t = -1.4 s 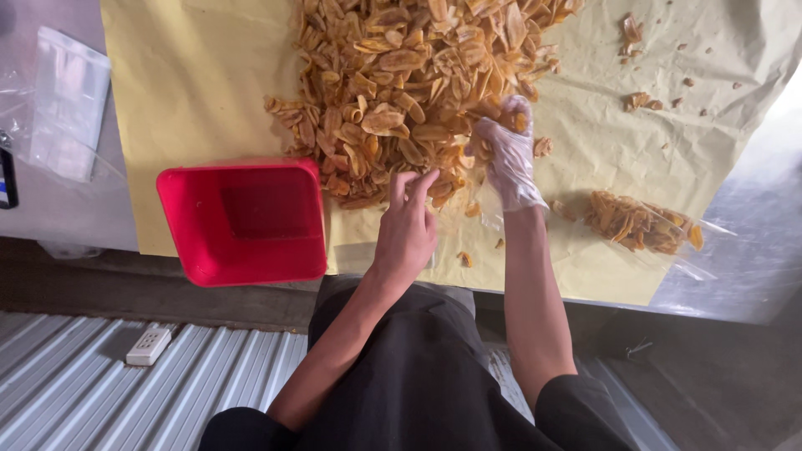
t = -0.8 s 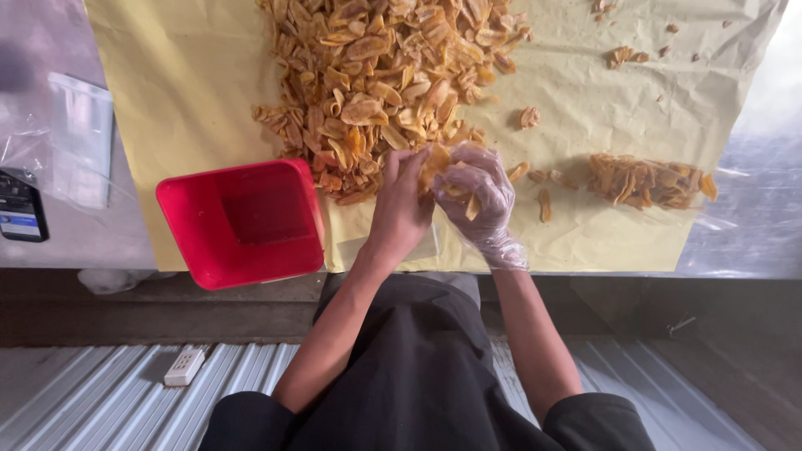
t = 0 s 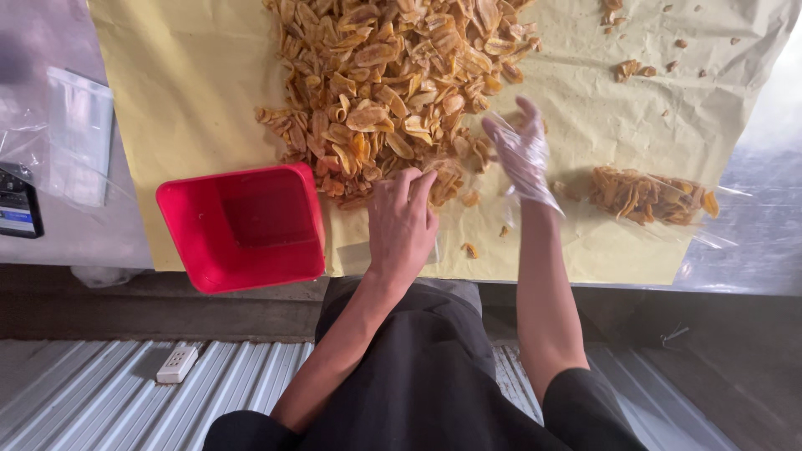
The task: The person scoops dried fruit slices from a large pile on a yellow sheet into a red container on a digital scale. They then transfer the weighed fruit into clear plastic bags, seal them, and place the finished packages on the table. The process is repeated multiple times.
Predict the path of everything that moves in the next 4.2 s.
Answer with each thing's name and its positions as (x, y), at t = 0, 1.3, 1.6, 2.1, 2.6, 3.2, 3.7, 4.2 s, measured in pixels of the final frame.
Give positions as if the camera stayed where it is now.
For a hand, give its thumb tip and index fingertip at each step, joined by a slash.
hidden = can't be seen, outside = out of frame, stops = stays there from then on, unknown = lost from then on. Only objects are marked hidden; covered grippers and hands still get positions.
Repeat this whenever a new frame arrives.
clear plastic bag of dried fruit: (442, 188) (444, 210) (451, 193) (459, 199) (416, 213) (448, 197) (453, 207) (457, 190)
handful of dried fruit slices: hidden hidden hidden hidden (441, 135) (524, 190) (475, 228) hidden
left hand: (426, 209)/(430, 171) (447, 226)/(440, 167) (439, 226)/(456, 173) (445, 232)/(469, 174) (409, 252)/(416, 193) (441, 238)/(453, 181) (460, 240)/(461, 180) (451, 243)/(468, 184)
right hand: (482, 124)/(519, 102) (444, 222)/(442, 193) (475, 199)/(502, 179) (502, 204)/(509, 185) (413, 146)/(442, 117) (496, 188)/(520, 170) (467, 244)/(472, 205) (484, 243)/(505, 204)

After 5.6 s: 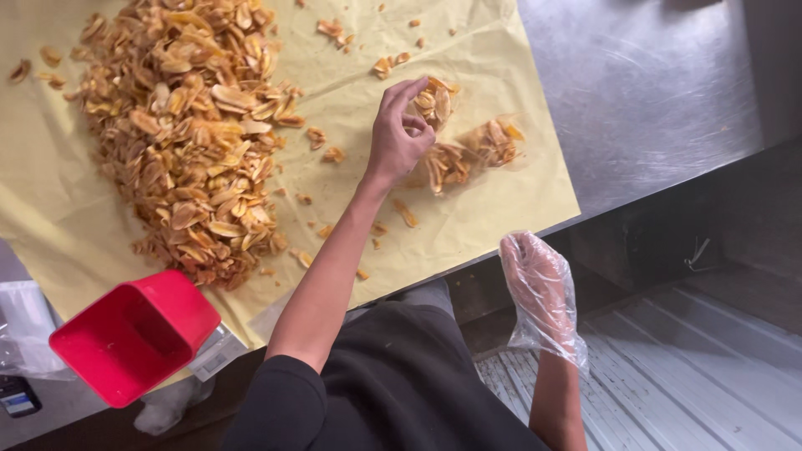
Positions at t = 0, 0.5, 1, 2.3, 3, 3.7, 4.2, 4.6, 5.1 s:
clear plastic bag of dried fruit: (432, 103) (459, 110) (469, 102) stops
empty clear plastic bag: hidden hidden hidden (297, 300) (294, 312) (317, 275) (325, 328) (367, 264) (346, 281)
left hand: (428, 128)/(427, 75) (484, 124)/(479, 74) (359, 198)/(352, 182) (291, 299)/(294, 300) (283, 302)/(286, 300) (305, 298)/(286, 284) (309, 330)/(312, 302) (306, 417)/(297, 332) (306, 350)/(284, 317)
right hand: (504, 241)/(509, 245) (575, 183)/(582, 179) (573, 197)/(579, 204) (292, 326)/(290, 298) (284, 328)/(288, 308) (319, 272)/(331, 273) (320, 284)/(311, 247) (369, 205)/(375, 201) (353, 233)/(374, 195)

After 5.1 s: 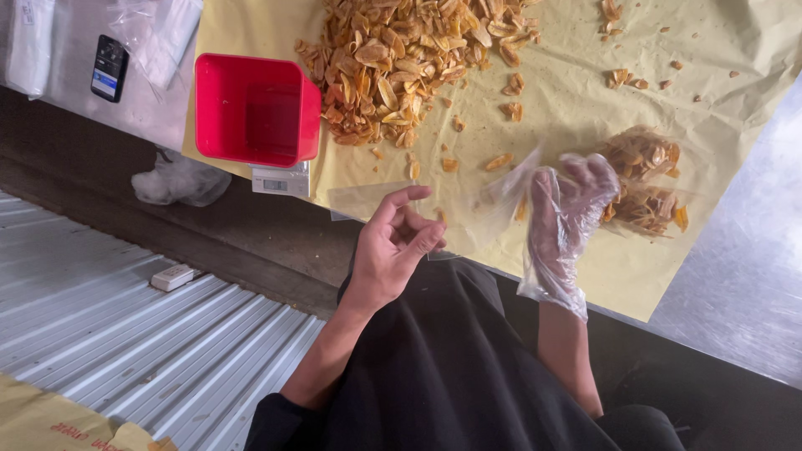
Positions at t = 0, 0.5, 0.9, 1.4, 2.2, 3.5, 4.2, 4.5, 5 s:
empty clear plastic bag: (486, 207) (452, 245) (439, 240) (414, 234) (366, 199) (426, 217) (457, 209) (455, 209) (461, 191)
left hand: (438, 232)/(429, 193) (418, 212)/(442, 211) (416, 215)/(435, 199) (390, 185)/(417, 187) (349, 175)/(358, 182) (408, 220)/(429, 206) (446, 207)/(445, 202) (420, 204)/(434, 194) (439, 194)/(450, 166)
right hand: (537, 174)/(581, 158) (456, 218)/(464, 211) (457, 208)/(475, 201) (443, 206)/(469, 207) (372, 168)/(400, 158) (442, 212)/(429, 183) (457, 230)/(454, 191) (466, 223)/(461, 191) (466, 214)/(465, 176)

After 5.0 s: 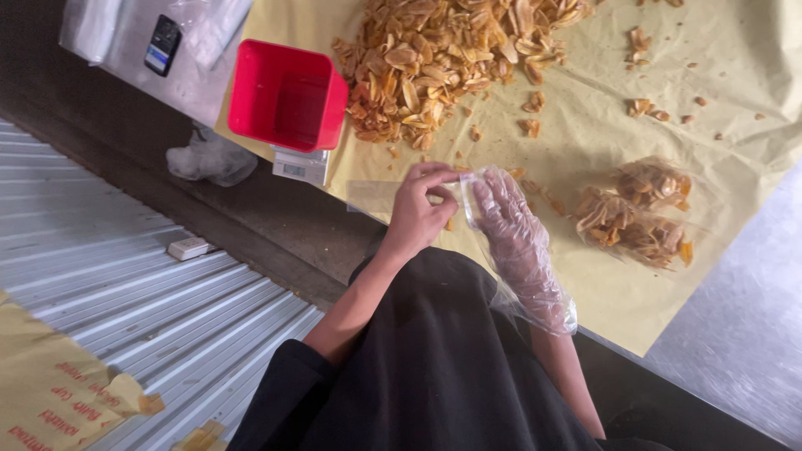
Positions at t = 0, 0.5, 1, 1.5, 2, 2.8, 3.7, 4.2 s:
empty clear plastic bag: (472, 200) (491, 214) (463, 160) (500, 171) (512, 164) (524, 164) (472, 162) (372, 125)
left hand: (450, 200)/(466, 175) (465, 224)/(503, 190) (476, 211)/(489, 205) (493, 203)/(484, 179) (484, 195)/(495, 177) (500, 222)/(507, 212) (435, 199)/(438, 194) (351, 153)/(359, 131)
right hand: (474, 222)/(477, 182) (484, 225)/(482, 212) (484, 218)/(476, 198) (498, 208)/(518, 172) (506, 198)/(527, 169) (530, 186)/(543, 169) (513, 141)/(513, 136) (460, 178)/(451, 174)

